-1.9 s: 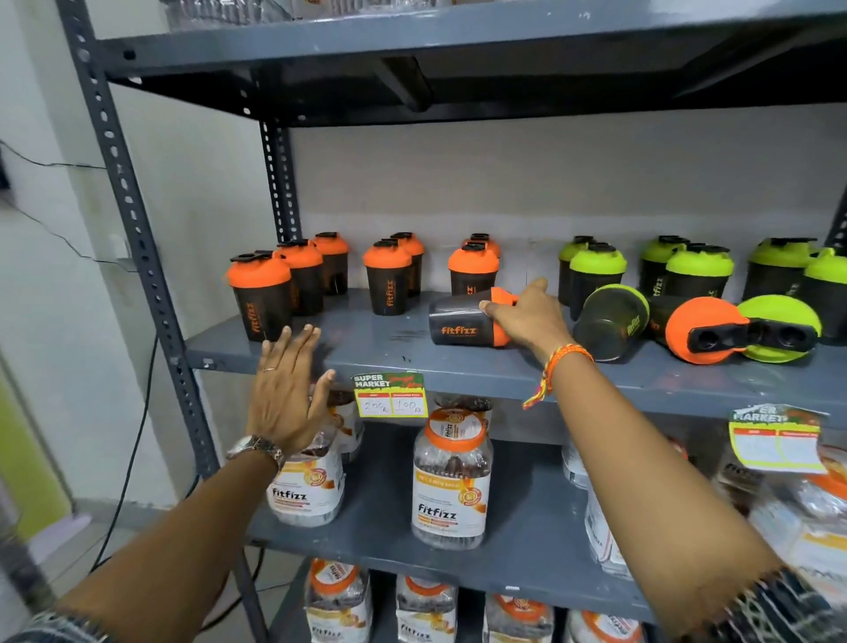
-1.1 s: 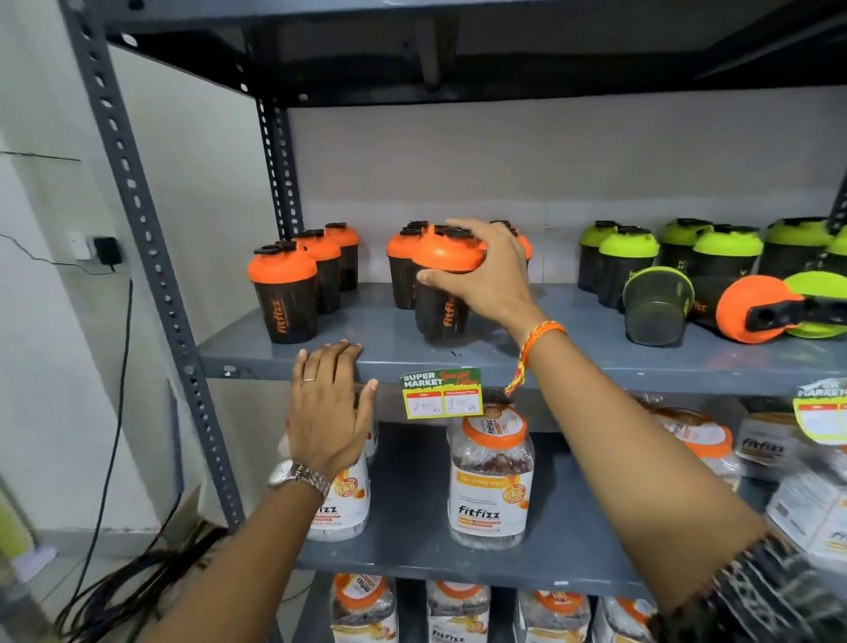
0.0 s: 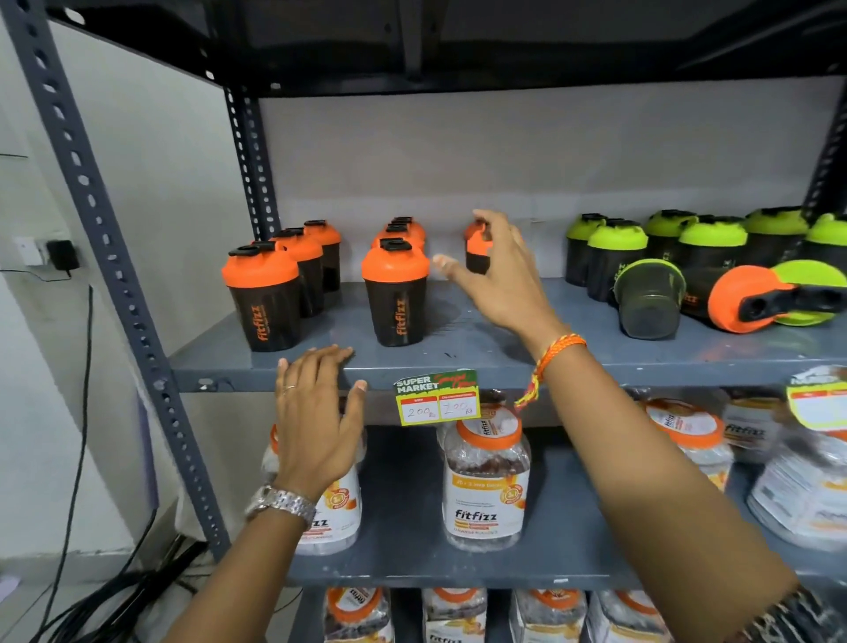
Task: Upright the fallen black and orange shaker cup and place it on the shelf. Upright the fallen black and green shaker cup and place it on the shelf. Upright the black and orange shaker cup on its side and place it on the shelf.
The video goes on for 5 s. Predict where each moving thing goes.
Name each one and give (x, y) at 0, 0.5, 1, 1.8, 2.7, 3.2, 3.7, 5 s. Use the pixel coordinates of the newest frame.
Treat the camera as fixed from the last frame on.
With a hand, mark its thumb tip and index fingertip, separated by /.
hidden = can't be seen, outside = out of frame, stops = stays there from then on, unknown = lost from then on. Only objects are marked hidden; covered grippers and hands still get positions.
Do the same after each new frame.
black shaker cup with green lid: (648, 298) (648, 298) (636, 301) (660, 285) stops
black shaker cup with orange lid: (737, 297) (737, 297) (737, 297) (737, 297) (739, 297) (718, 295) (768, 291) (526, 292)
left hand: (357, 382)/(350, 354) (550, 358)/(528, 314) (581, 394)/(565, 352) (576, 387)/(563, 353) (584, 388)/(566, 353) (585, 386)/(564, 353) (584, 386)/(566, 352) (555, 402)/(514, 354)
right hand: (437, 261)/(472, 218) (638, 267)/(684, 266) (632, 271)/(684, 261) (644, 291)/(701, 252) (741, 319)/(805, 273) (704, 312)/(771, 274) (746, 307)/(808, 251) (528, 281)/(523, 236)

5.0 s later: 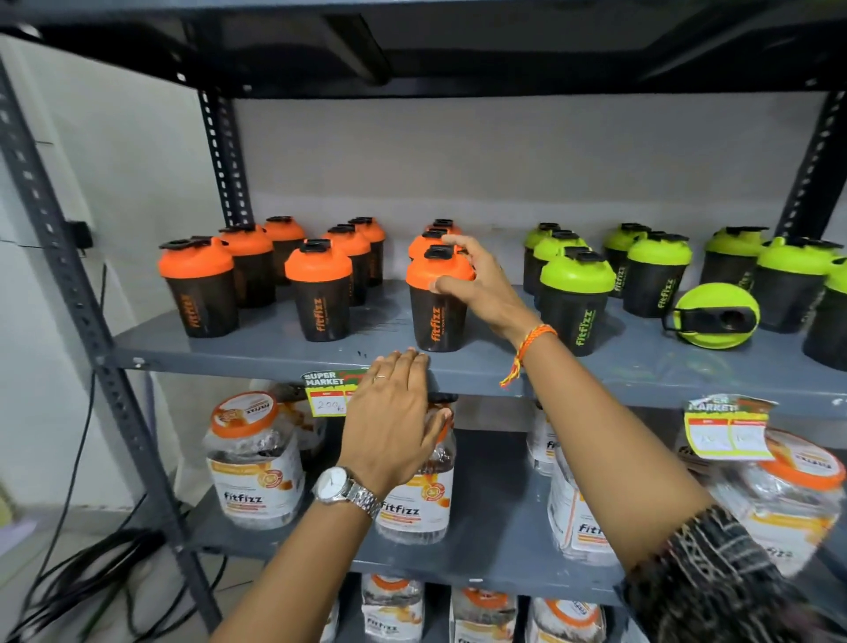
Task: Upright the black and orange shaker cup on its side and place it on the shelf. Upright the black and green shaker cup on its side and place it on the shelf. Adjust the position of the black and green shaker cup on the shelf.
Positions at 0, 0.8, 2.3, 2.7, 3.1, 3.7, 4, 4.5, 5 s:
black shaker cup with green lid: (715, 316) (715, 316) (741, 307) (732, 312) (719, 309) (722, 308) (723, 308) (721, 308) (715, 309)
left hand: (443, 406)/(419, 357) (438, 409)/(419, 364) (569, 414)/(547, 366) (576, 369)/(544, 346) (588, 354)/(549, 312) (593, 347)/(564, 304) (593, 347)/(564, 304) (593, 347)/(560, 306) (598, 375)/(542, 332)
right hand: (429, 289)/(438, 244) (515, 351)/(532, 295) (717, 289)/(759, 272) (697, 298)/(752, 281) (698, 363)/(706, 302) (701, 359)/(716, 310) (702, 359)/(716, 312) (702, 360)/(717, 315) (715, 374)/(745, 322)

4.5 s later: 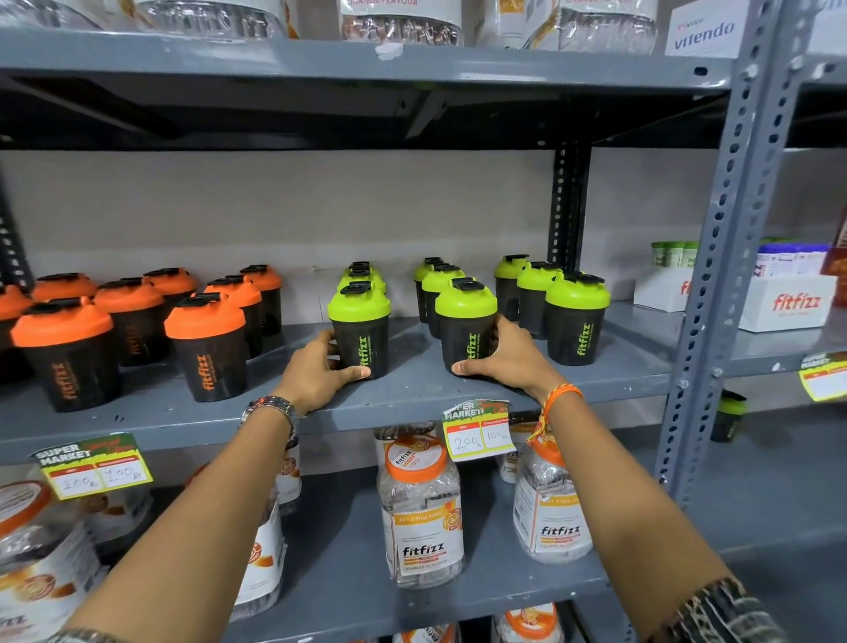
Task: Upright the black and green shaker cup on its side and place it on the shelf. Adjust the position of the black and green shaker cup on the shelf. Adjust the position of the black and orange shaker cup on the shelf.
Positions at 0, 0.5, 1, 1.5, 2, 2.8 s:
black shaker cup with orange lid: (69, 354) (69, 354) (69, 354) (80, 354) (92, 352) (90, 352)
left hand: (369, 375)/(346, 340) (356, 401)/(318, 367) (313, 440)/(308, 399) (69, 406)/(4, 365) (70, 413)/(70, 362) (67, 411)/(65, 364)
right hand: (449, 373)/(474, 332) (446, 385)/(492, 335) (354, 405)/(407, 334) (168, 410)/(230, 358) (160, 399)/(224, 350) (166, 396)/(224, 350)

